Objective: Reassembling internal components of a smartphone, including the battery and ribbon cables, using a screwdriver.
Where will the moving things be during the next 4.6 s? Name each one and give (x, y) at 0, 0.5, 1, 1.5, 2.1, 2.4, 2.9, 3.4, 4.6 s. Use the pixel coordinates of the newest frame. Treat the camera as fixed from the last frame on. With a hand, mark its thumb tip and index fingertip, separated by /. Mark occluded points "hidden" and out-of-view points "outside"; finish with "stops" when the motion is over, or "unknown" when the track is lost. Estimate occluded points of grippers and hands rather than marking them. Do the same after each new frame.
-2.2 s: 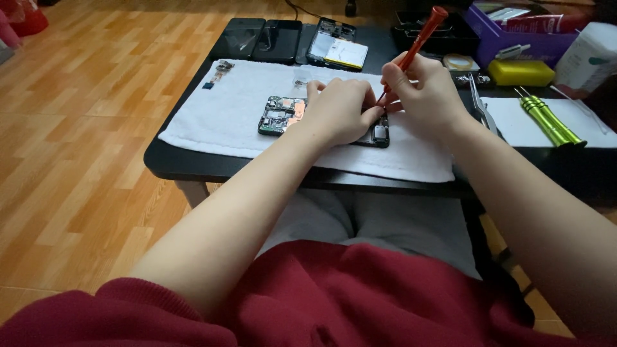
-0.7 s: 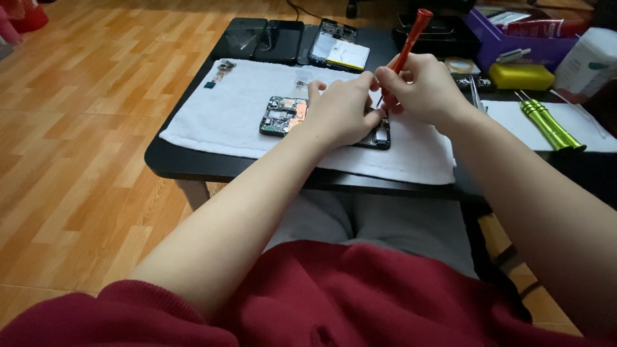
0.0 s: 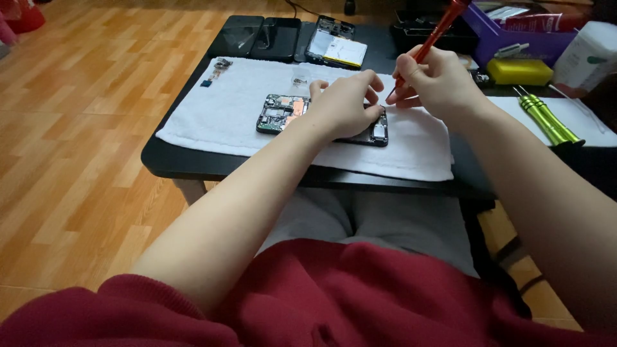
red precision screwdriver: (424, 50) (402, 56) (426, 52) (432, 64) (432, 68) stops
left hand: (381, 106)/(381, 93) (377, 107)/(377, 94) (377, 107)/(382, 106) (385, 110)/(380, 90) (339, 103)/(345, 101) (344, 101)/(344, 101) (333, 95)/(342, 101) (324, 101)/(347, 111) (332, 102)/(344, 120)
right hand: (399, 56)/(397, 75) (380, 70)/(381, 81) (402, 56)/(397, 76) (408, 64)/(400, 83) (405, 70)/(398, 84) stops

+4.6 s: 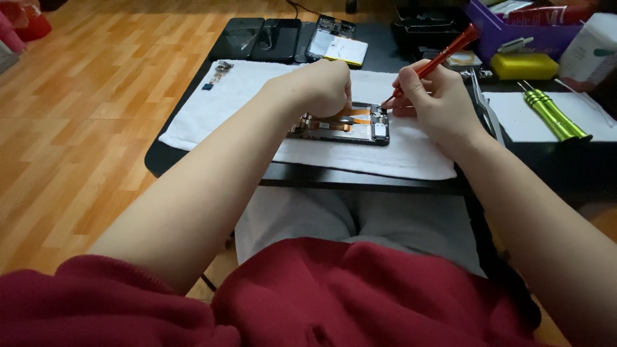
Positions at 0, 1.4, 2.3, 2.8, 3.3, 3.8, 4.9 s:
left hand: (331, 102)/(343, 119) (349, 115)/(345, 111) (348, 125)/(356, 108) (327, 101)/(344, 93) (336, 107)/(345, 104) (357, 129)/(345, 115) (345, 107)/(351, 121)

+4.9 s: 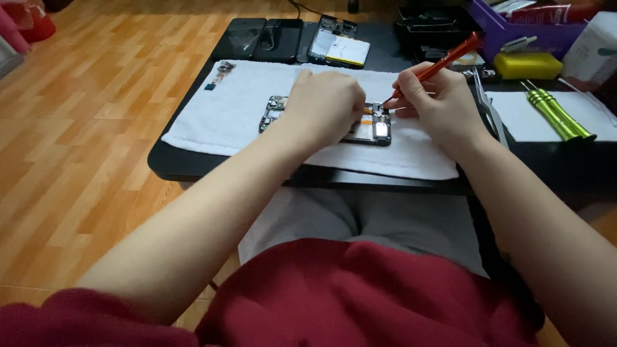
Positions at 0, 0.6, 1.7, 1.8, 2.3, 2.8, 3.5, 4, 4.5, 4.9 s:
red precision screwdriver: (430, 71) (429, 72) (430, 72) (430, 72) (431, 72) (430, 74) (447, 64) (444, 62) (437, 57) (418, 43)
left hand: (347, 108)/(353, 123) (342, 110)/(351, 111) (343, 106)/(356, 114) (349, 109)/(356, 116) (340, 111)/(348, 117) (359, 115)/(354, 112) (362, 90)/(364, 96) (372, 91)/(376, 95) (372, 89)/(375, 94) (370, 96)/(372, 98)
right hand: (400, 74)/(395, 88) (400, 74)/(395, 88) (399, 76)/(393, 87) (399, 75)/(394, 87) (400, 75)/(395, 91) (399, 75)/(391, 86) (418, 59)/(406, 77) (418, 58)/(406, 73) (408, 57)/(402, 71) (389, 54)/(391, 64)

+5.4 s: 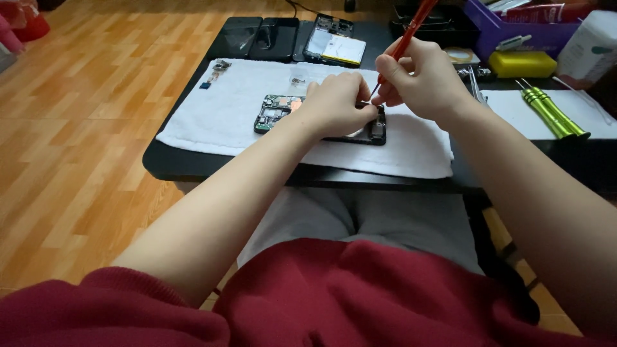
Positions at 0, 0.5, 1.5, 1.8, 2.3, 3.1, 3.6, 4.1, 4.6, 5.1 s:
red precision screwdriver: (402, 46) (398, 50) (392, 46) (390, 47) (393, 45) (380, 50) (380, 46) (374, 43) (380, 43) (381, 44)
left hand: (371, 108)/(364, 106) (380, 109)/(367, 112) (377, 110)/(364, 99) (377, 109)/(363, 102) (376, 104)/(369, 105) (377, 139)/(384, 127) (379, 139)/(380, 135) (369, 137)/(370, 139) (371, 137)/(376, 138) (382, 124)/(375, 127)
right hand: (377, 58)/(380, 67) (378, 63)/(380, 69) (372, 65)/(373, 73) (371, 63)/(372, 72) (372, 66)/(372, 74) (366, 61)/outside (379, 51)/outside (367, 57)/outside (365, 56)/outside (365, 65)/outside

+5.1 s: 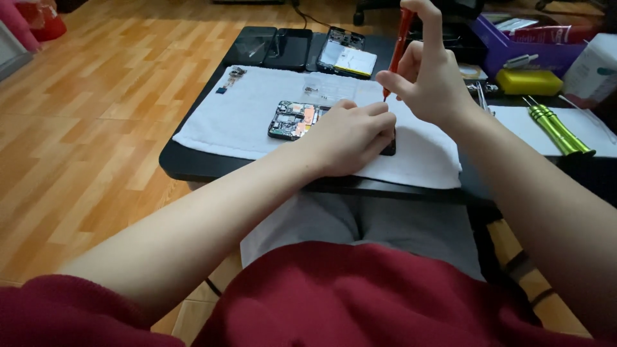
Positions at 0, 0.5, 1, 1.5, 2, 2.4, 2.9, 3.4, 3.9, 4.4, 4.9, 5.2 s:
left hand: (394, 134)/(387, 137) (389, 133)/(386, 136) (385, 133)/(385, 134) (385, 132)/(384, 136) (385, 132)/(384, 134) (386, 132)/(384, 135) (386, 132)/(384, 135) (386, 137)/(385, 132) (384, 135)/(386, 130) (384, 134)/(383, 134) (384, 131)/(387, 132) (387, 105)/(376, 96)
right hand: (380, 77)/(404, 6) (379, 79)/(395, 9) (374, 78)/(395, 7) (373, 79)/(391, 7) (376, 80)/(383, 9) (385, 83)/(384, 13) (383, 82)/(400, 9) (377, 81)/(383, 76) (372, 76)/(374, 73) (389, 80)/(385, 82) (382, 75)/(398, 85) (366, 61)/(398, 87)

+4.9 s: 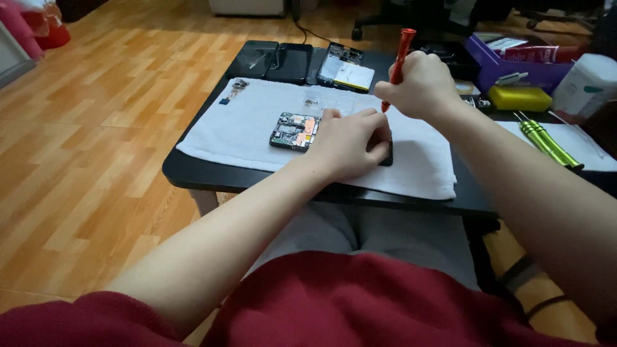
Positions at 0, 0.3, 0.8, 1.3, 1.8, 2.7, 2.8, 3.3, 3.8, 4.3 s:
left hand: (383, 143)/(385, 145) (385, 118)/(375, 109) (389, 103)/(381, 102) (390, 104)/(384, 106) (398, 102)/(376, 102) (379, 116)/(384, 111) (395, 111)/(384, 105) (391, 99)/(380, 98) (391, 105)/(399, 103) (397, 108)/(385, 90)
right hand: (381, 89)/(396, 100) (365, 77)/(395, 102) (372, 67)/(394, 110) (391, 90)/(386, 85) (376, 87)/(400, 95) (385, 85)/(396, 87) (384, 81)/(404, 91) (375, 78)/(394, 92) (388, 86)/(383, 88) (369, 82)/(388, 93)

